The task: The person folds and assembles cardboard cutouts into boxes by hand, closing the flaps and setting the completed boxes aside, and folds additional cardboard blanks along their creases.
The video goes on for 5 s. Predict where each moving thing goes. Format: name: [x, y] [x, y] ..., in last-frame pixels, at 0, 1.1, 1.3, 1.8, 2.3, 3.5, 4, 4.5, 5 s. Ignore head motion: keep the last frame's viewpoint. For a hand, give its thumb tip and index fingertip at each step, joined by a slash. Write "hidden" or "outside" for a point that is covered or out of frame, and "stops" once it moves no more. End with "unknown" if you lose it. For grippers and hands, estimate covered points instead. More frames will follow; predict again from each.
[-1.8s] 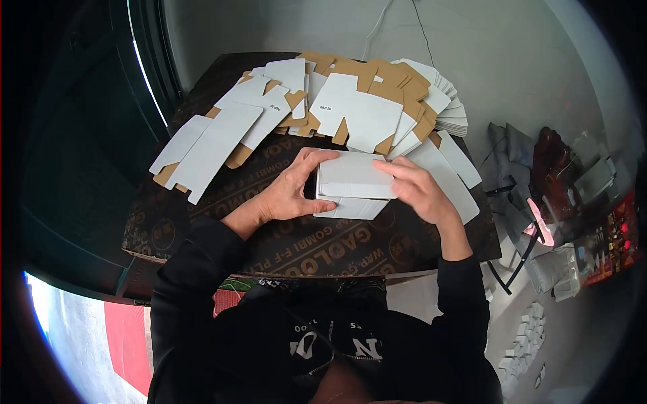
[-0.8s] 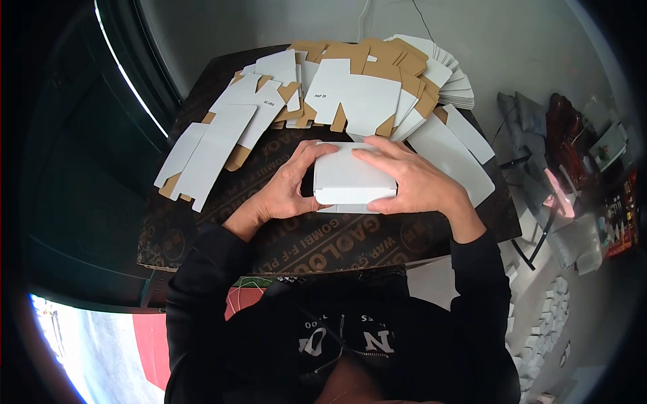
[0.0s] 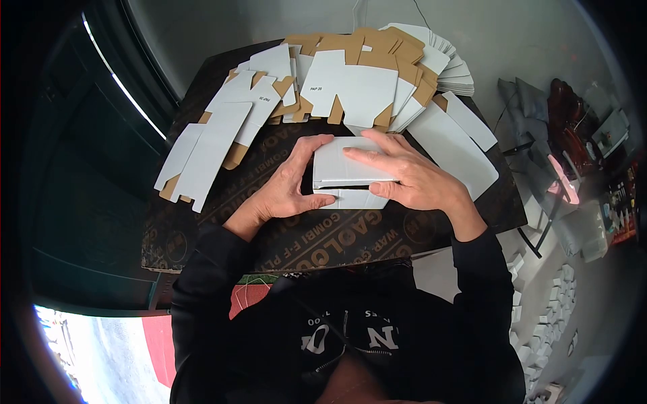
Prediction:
white folded cardboard box: [351, 173] [351, 172] [353, 173] [353, 173] [356, 175] [497, 288] hidden hidden hidden
left hand: [331, 202]/[333, 140] [334, 198]/[337, 143] [332, 185]/[337, 142] [339, 190]/[335, 141] [346, 207]/[338, 145] [308, 147]/[308, 132] [280, 155]/[281, 151] [320, 157]/[321, 152] [270, 129]/[264, 121]
right hand: [377, 189]/[351, 155] [377, 183]/[357, 160] [375, 181]/[355, 157] [360, 194]/[356, 155] [386, 206]/[402, 155] [490, 299]/[503, 290] [490, 330]/[504, 327] [552, 185]/[553, 174] [391, 114]/[376, 105]

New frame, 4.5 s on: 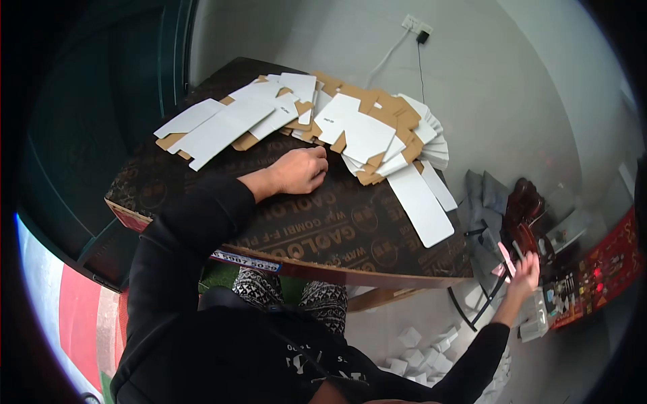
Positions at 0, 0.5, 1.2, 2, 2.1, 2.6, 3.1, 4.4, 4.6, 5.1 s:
white and brown cardboard box blank marked PAP 20: [269, 105] [269, 105] [269, 105] [269, 105] [269, 105] [269, 105] [259, 106] [376, 119] [356, 131] [364, 142]
left hand: [320, 171]/[321, 168] [287, 133]/[285, 125] [255, 128]/[243, 115] [293, 116]/[280, 115] [286, 113]/[275, 109] [234, 134]/[228, 125] [236, 135]/[230, 123] [312, 109]/[314, 103] [319, 120]/[323, 121] [333, 139]/[341, 139]
right hand: [500, 242]/[502, 235] [387, 156]/[380, 144] [383, 167]/[378, 159] [378, 168]/[374, 163] [378, 168]/[374, 164] [343, 152]/[336, 146] [285, 114]/[280, 122] [407, 140]/[403, 151] [396, 148]/[390, 158] [392, 145]/[379, 146]

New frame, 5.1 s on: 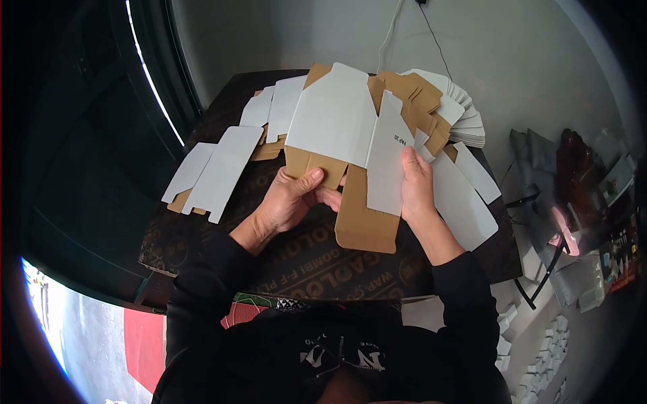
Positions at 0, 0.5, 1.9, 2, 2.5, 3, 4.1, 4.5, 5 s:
white and brown cardboard box blank marked PAP 20: [366, 157] [374, 255] [347, 258] [348, 259] [352, 260] [347, 252] [351, 252] stops
left hand: [322, 171]/[334, 164] [316, 258]/[355, 251] [321, 301]/[305, 219] [320, 302]/[304, 220] [320, 302]/[304, 218] [328, 303]/[324, 257] [335, 306]/[334, 269] [351, 287]/[356, 235] [327, 296]/[335, 270]
right hand: [405, 147]/[391, 150] [522, 171]/[516, 155] [347, 285]/[356, 240] [344, 280]/[351, 236] [381, 267]/[390, 229] [365, 303]/[365, 268] [371, 303]/[383, 267] [371, 305]/[385, 268] [380, 294]/[389, 270]

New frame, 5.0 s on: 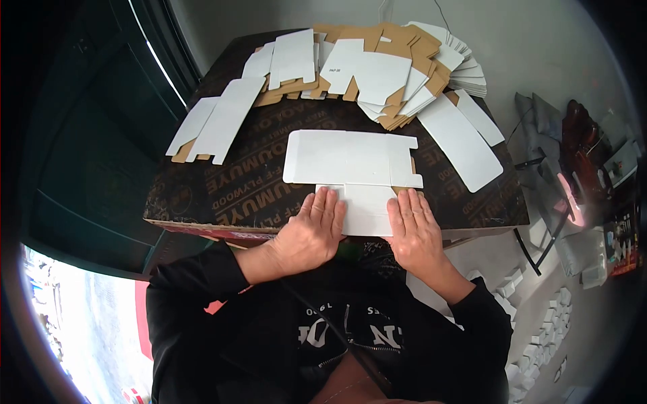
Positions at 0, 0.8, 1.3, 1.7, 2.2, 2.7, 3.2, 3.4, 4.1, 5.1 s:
white and brown cardboard box blank marked PAP 20: [357, 183] [371, 177] [351, 184] [350, 184] [353, 186] [361, 187] [364, 136] [321, 131] [352, 101] [342, 113]
left hand: [333, 233]/[340, 202] [323, 229]/[343, 188] [354, 245]/[359, 198] [344, 241]/[328, 192] [332, 234]/[294, 187] [338, 192]/[307, 163] [294, 90]/[307, 93] [269, 71]/[297, 72] [306, 100]/[315, 104] [280, 88]/[300, 103]
right hand: [386, 229]/[395, 200] [446, 132]/[450, 145] [357, 186]/[359, 170] [367, 200]/[387, 162] [388, 198]/[414, 167] [385, 240]/[393, 215] [464, 154]/[468, 153] [432, 93]/[428, 89] [401, 100]/[388, 103] [392, 99]/[386, 117]

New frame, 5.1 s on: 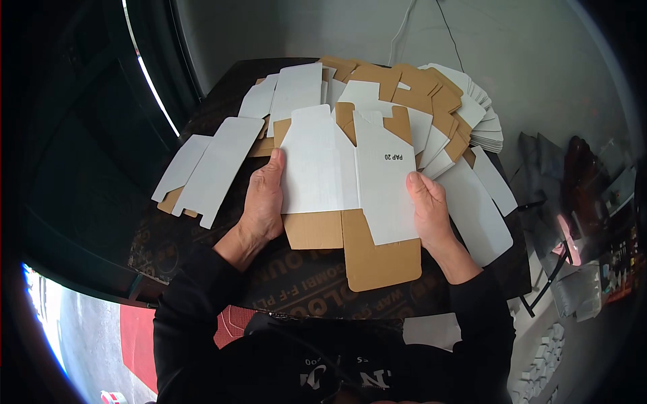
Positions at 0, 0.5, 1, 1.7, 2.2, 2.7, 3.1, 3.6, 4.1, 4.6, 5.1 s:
white and brown cardboard box blank marked PAP 20: [352, 187] [361, 175] [361, 193] [365, 228] [368, 238] [380, 226] [381, 228] [406, 207] [394, 147] [346, 175] [349, 169]
left hand: [280, 149]/[303, 166] [286, 153]/[297, 163] [287, 155]/[296, 164] [308, 170]/[319, 180] [324, 195]/[332, 202] [330, 219]/[345, 207] [326, 217]/[341, 204] [292, 169]/[320, 162] [317, 195]/[312, 160] [339, 215]/[333, 213] [341, 204]/[326, 215]
right hand: [411, 174]/[401, 193] [425, 170]/[406, 174] [444, 165]/[449, 149] [403, 192]/[409, 166] [410, 193]/[421, 201] [423, 189]/[433, 202] [441, 195]/[443, 209] [471, 205]/[465, 197] [433, 183]/[420, 181] [389, 192]/[389, 208] [360, 206]/[377, 196]

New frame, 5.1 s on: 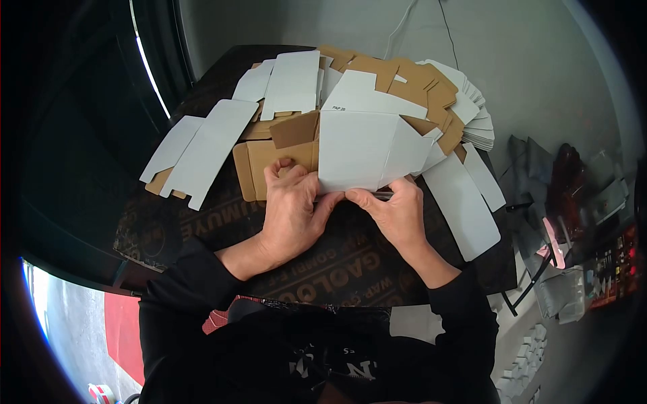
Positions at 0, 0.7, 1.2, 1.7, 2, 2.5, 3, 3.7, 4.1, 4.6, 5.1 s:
white and brown cardboard box blank marked PAP 20: [344, 154] [342, 154] [351, 165] [332, 183] [319, 170] [325, 172] [322, 175] [322, 173] [338, 174] [336, 182] [349, 163]
left hand: [334, 189]/[319, 199] [334, 189]/[322, 196] [331, 187]/[323, 187] [291, 155]/[302, 152] [298, 153]/[298, 143] [333, 192]/[334, 169] [338, 198]/[335, 172] [329, 194]/[329, 168] [319, 204]/[328, 166] [333, 250]/[348, 197] [315, 202]/[318, 158]
right hand: [353, 192]/[369, 183] [358, 194]/[368, 193] [411, 176]/[402, 168] [380, 212]/[374, 197] [371, 207]/[374, 196] [355, 197]/[390, 174] [356, 194]/[391, 172] [371, 185]/[388, 173] [427, 184]/[414, 181] [431, 181]/[435, 213] [405, 172]/[413, 207]

